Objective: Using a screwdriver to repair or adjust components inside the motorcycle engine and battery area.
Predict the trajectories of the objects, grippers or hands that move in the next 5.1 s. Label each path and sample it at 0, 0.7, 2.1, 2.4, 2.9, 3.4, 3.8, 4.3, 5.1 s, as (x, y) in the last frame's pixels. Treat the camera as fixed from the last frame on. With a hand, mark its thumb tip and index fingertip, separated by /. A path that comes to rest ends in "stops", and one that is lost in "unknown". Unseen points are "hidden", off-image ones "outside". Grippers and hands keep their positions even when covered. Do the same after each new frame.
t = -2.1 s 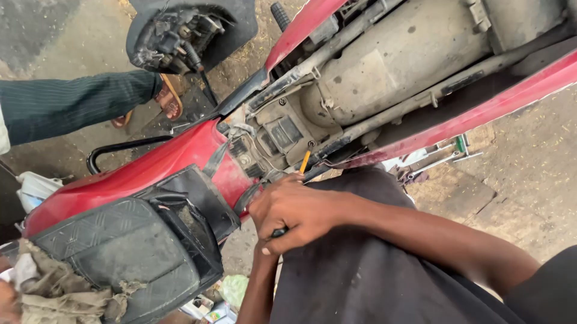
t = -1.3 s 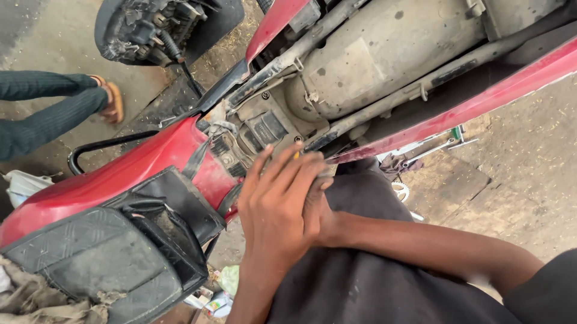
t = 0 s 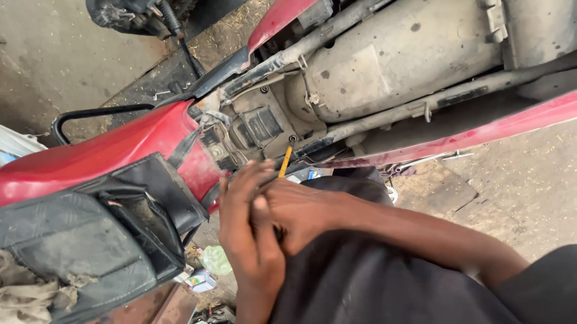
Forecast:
green-handled screwdriver with yellow shaft: (279, 186) (280, 202) (277, 213) (276, 210) (279, 206) (274, 208) (269, 203) (271, 201) (257, 205)
left hand: (261, 198)/(269, 176) (274, 252)/(283, 237) (292, 263)/(266, 251) (270, 251)/(267, 239) (274, 249)/(267, 236) (282, 250)/(256, 240) (278, 235)/(246, 234) (283, 240)/(248, 234) (258, 241)/(240, 234)
right hand: (279, 249)/(263, 234) (272, 241)/(245, 210) (296, 193)/(279, 189) (290, 199)/(274, 188) (302, 193)/(273, 182) (298, 197)/(273, 187) (284, 193)/(271, 186) (289, 190)/(269, 182) (273, 192)/(258, 175)

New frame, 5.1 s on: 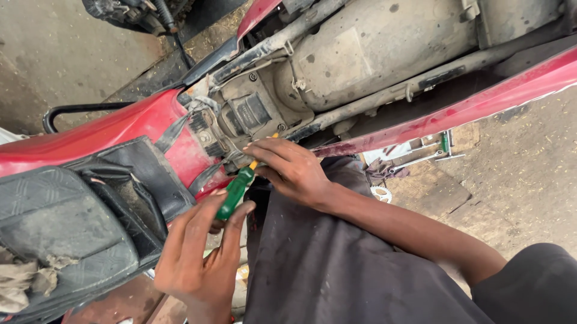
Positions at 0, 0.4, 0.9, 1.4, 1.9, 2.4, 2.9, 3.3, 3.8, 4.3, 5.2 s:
green-handled screwdriver with yellow shaft: (245, 176) (253, 179) (251, 183) (210, 255) (178, 269) (170, 282) (165, 260) (148, 286) (156, 277) (178, 247) (164, 198)
grey fabric tank-cover strap: (206, 176) (206, 176) (206, 176) (206, 176) (206, 176) (206, 176) (206, 176) (206, 176) (206, 176) (217, 162) (228, 146)
left hand: (244, 206)/(226, 195) (240, 216)/(244, 196) (254, 207)/(224, 193) (226, 250)/(209, 245) (192, 264)/(171, 266) (183, 271)/(165, 274) (178, 253)/(160, 252) (161, 278)/(145, 279) (167, 271)/(153, 271) (190, 241)/(173, 240) (180, 197)/(164, 194)
right hand: (262, 171)/(248, 151) (279, 171)/(245, 151) (274, 173)/(249, 160) (251, 230)/(212, 217) (256, 194)/(243, 177) (251, 200)/(237, 156) (266, 196)/(243, 169) (247, 177)/(237, 168) (238, 177)/(232, 171) (226, 143)/(226, 137) (235, 140)/(236, 137)

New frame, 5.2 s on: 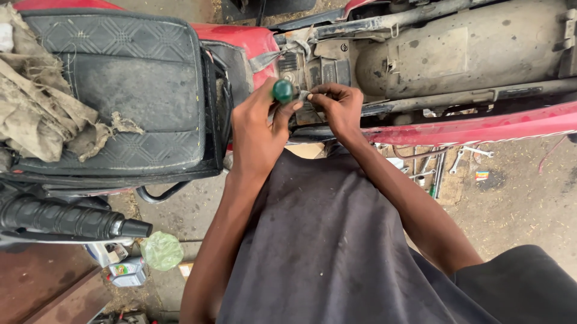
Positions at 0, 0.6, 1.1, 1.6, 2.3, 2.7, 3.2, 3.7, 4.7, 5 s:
green-handled screwdriver with yellow shaft: (284, 94) (292, 118) (285, 121) (286, 125) (294, 124) (295, 130) (290, 123) (289, 119) stops
grey fabric tank-cover strap: (300, 99) (305, 105) hidden hidden (279, 113) stops
left hand: (301, 100)/(286, 90) (303, 114)/(294, 108) (293, 121)/(281, 111) (279, 123)/(278, 103) (296, 126)/(289, 107) (295, 131)/(292, 118) (289, 125)/(283, 114) (292, 125)/(282, 115) (288, 122)/(278, 111) (287, 118)/(278, 110)
right hand: (313, 96)/(312, 94) (316, 101)/(315, 101) (297, 135)/(284, 91) (258, 148)/(272, 118) (283, 141)/(308, 129) (296, 159)/(302, 159) (276, 137)/(288, 143) (272, 126)/(286, 133) (273, 123)/(289, 131) (274, 132)/(298, 127)

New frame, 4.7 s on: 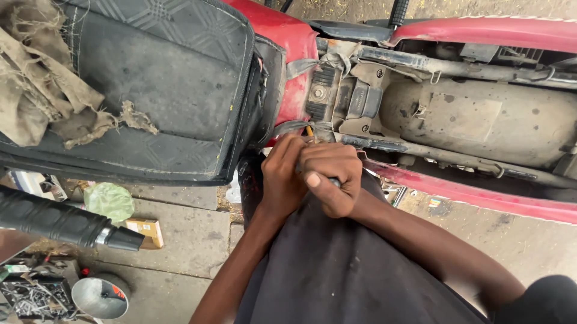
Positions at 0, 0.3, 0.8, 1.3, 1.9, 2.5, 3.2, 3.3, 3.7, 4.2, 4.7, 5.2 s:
green-handled screwdriver with yellow shaft: (321, 160) (321, 159) (272, 170) (284, 166) (266, 137) (299, 149) (318, 171) (311, 158) (338, 154) (332, 153) (329, 161) (329, 160)
grey fabric tank-cover strap: (291, 127) (291, 127) (291, 127) (291, 127) (306, 134) (322, 131) (299, 137) (299, 137) (298, 136) (325, 136) (304, 129) (304, 129)
left hand: (314, 158)/(307, 145) (313, 153)/(307, 142) (301, 161)/(296, 154) (307, 163)/(299, 152) (291, 138)/(280, 127) (313, 150)/(311, 139) (315, 172)/(326, 148) (311, 161)/(323, 138) (339, 156)/(345, 133) (343, 144)/(340, 134) (331, 152)/(323, 138) (326, 152)/(317, 133)
right hand: (310, 176)/(320, 181) (306, 184)/(331, 178) (389, 111)/(369, 118) (335, 142)/(342, 145) (345, 142)/(352, 146) (339, 146)/(349, 150) (337, 147)/(349, 150) (337, 147)/(349, 149) (339, 147)/(348, 148) (346, 151)/(355, 146) (303, 195)/(327, 177) (310, 173)/(333, 173)

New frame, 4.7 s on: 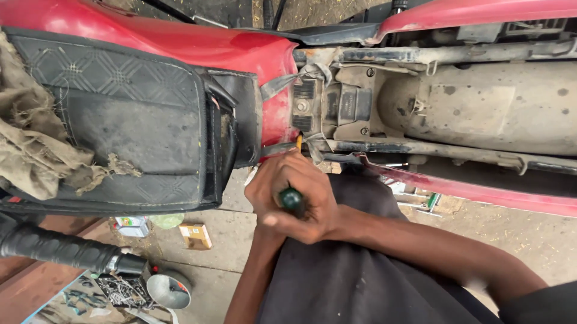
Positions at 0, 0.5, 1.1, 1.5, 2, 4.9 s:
green-handled screwdriver with yellow shaft: (293, 183) (297, 180) (302, 173) (308, 164) (340, 161) (338, 196)
left hand: (300, 171)/(292, 159) (298, 171)/(289, 153) (294, 161)/(293, 147) (291, 165)/(289, 151) outside/(124, 321) (179, 292)/(164, 298)
right hand: (265, 220)/(286, 201) (274, 197)/(296, 194) (294, 193)/(292, 165) (329, 187)/(332, 160) (336, 180)/(354, 165) (357, 227)/(335, 180)

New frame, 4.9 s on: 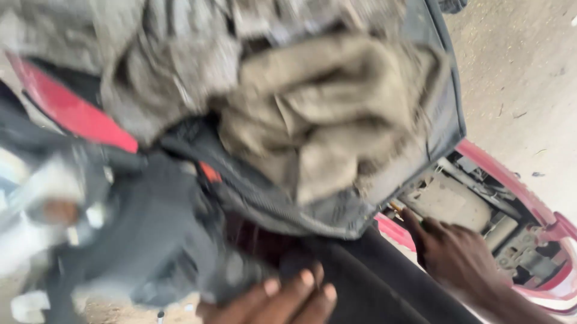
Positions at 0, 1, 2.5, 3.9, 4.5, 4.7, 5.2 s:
green-handled screwdriver with yellow shaft: (403, 215) (444, 212) (457, 223) (481, 233) (471, 218) (475, 224) (473, 224)
left hand: (302, 282)/(320, 287) (417, 209)/(428, 198) (437, 230)/(463, 209) (448, 218)/(465, 198) (440, 214)/(459, 198) (449, 220)/(464, 203) (446, 215)/(469, 198)
right hand: (422, 243)/(404, 202) (505, 229)/(467, 207) (487, 247)/(485, 231) (518, 270)/(524, 260) (508, 256)/(505, 246) (490, 251)/(520, 226) (502, 252)/(500, 238)

